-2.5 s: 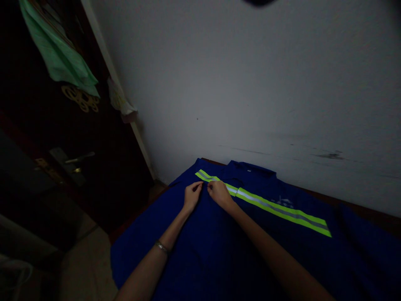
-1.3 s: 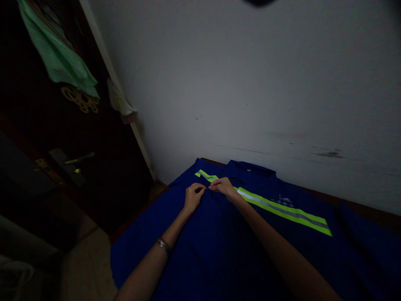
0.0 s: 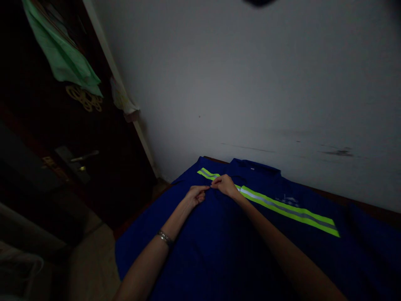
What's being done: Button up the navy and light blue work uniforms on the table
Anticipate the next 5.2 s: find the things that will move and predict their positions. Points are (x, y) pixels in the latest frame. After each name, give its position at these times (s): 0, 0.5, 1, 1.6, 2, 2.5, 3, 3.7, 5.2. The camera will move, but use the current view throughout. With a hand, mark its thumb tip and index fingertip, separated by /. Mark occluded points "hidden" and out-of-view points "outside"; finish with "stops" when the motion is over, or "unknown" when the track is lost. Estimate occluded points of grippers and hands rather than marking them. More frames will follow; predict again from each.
left hand: (210, 187)/(203, 189) (210, 187)/(202, 189) (210, 185)/(206, 189) (212, 187)/(207, 190) (212, 187)/(207, 191) (212, 188)/(210, 190) (213, 188)/(211, 191) (218, 191)/(216, 201) (262, 212)/(259, 214)
right hand: (212, 186)/(211, 186) (212, 186)/(211, 185) (213, 184)/(212, 183) (213, 186)/(211, 186) (213, 186)/(212, 185) (213, 185)/(212, 185) (219, 178)/(218, 178) (233, 154)/(229, 155) (285, 223)/(298, 238)

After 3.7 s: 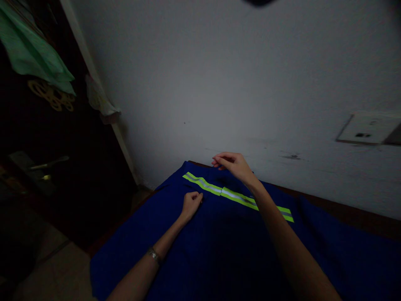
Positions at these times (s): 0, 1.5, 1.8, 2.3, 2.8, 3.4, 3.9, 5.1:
navy work shirt with reflective stripe: (216, 241) (219, 245) (220, 249) (224, 256) (222, 254) (223, 254) (224, 255) (225, 258)
left hand: (202, 194)/(200, 203) (240, 209)/(238, 211) (241, 209)/(240, 214) (250, 213)/(242, 217) (251, 215)/(246, 219) (249, 215)/(245, 219) (255, 208)/(247, 215) (257, 206)/(251, 219)
right hand: (215, 159)/(212, 160) (258, 216)/(267, 228) (259, 218)/(266, 227) (259, 218)/(266, 226) (261, 218)/(268, 226) (262, 218)/(267, 225) (261, 216)/(264, 221) (259, 216)/(260, 216)

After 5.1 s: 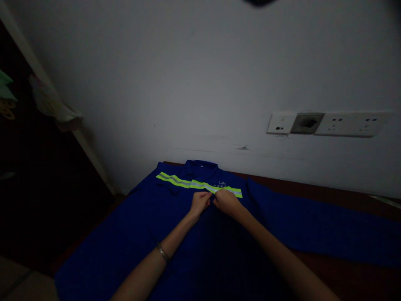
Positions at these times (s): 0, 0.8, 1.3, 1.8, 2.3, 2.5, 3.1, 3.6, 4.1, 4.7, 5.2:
left hand: (213, 191)/(209, 202) (214, 201)/(215, 200) (214, 200)/(216, 201) (215, 200)/(216, 201) (215, 201)/(215, 202) (215, 201)/(214, 203) (214, 201)/(214, 203) (213, 200)/(214, 202) (213, 197)/(215, 195) (213, 199)/(218, 193) (215, 204)/(218, 195)
right hand: (216, 199)/(217, 199) (219, 196)/(220, 201) (218, 194)/(221, 201) (218, 194)/(220, 200) (218, 195)/(220, 201) (219, 195)/(221, 201) (219, 194)/(220, 201) (222, 202)/(217, 199) (223, 201)/(221, 201) (223, 203)/(222, 204) (223, 204)/(223, 204)

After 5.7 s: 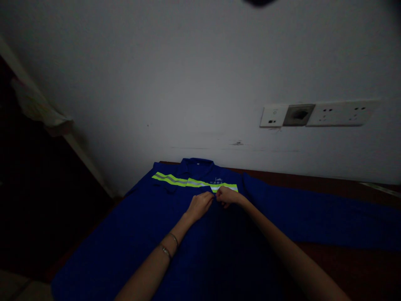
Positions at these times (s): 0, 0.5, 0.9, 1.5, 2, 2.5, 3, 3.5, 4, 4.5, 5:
right hand: (219, 200)/(218, 200) (218, 201)/(218, 201) (216, 198)/(216, 197) (217, 197)/(216, 198) (218, 196)/(216, 198) (219, 193)/(215, 195) (220, 193)/(215, 195) (215, 192)/(213, 193) stops

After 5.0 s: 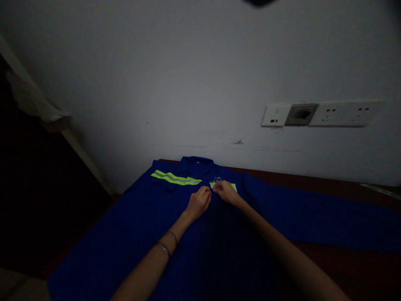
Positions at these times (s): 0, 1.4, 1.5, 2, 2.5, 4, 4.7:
navy work shirt with reflective stripe: (185, 236) (187, 239) (187, 239) (187, 238) (187, 238) (183, 235) (183, 219)
left hand: (210, 196)/(213, 195) (211, 193)/(210, 195) (211, 194)/(211, 195) (211, 194)/(210, 196) (212, 194)/(210, 197) (183, 183)/(183, 184) (190, 179)/(190, 181)
right hand: (215, 190)/(212, 192) (217, 191)/(212, 193) (217, 191)/(212, 193) (216, 190)/(212, 192) (217, 190)/(211, 192) (212, 184)/(209, 186) (194, 178)/(191, 173)

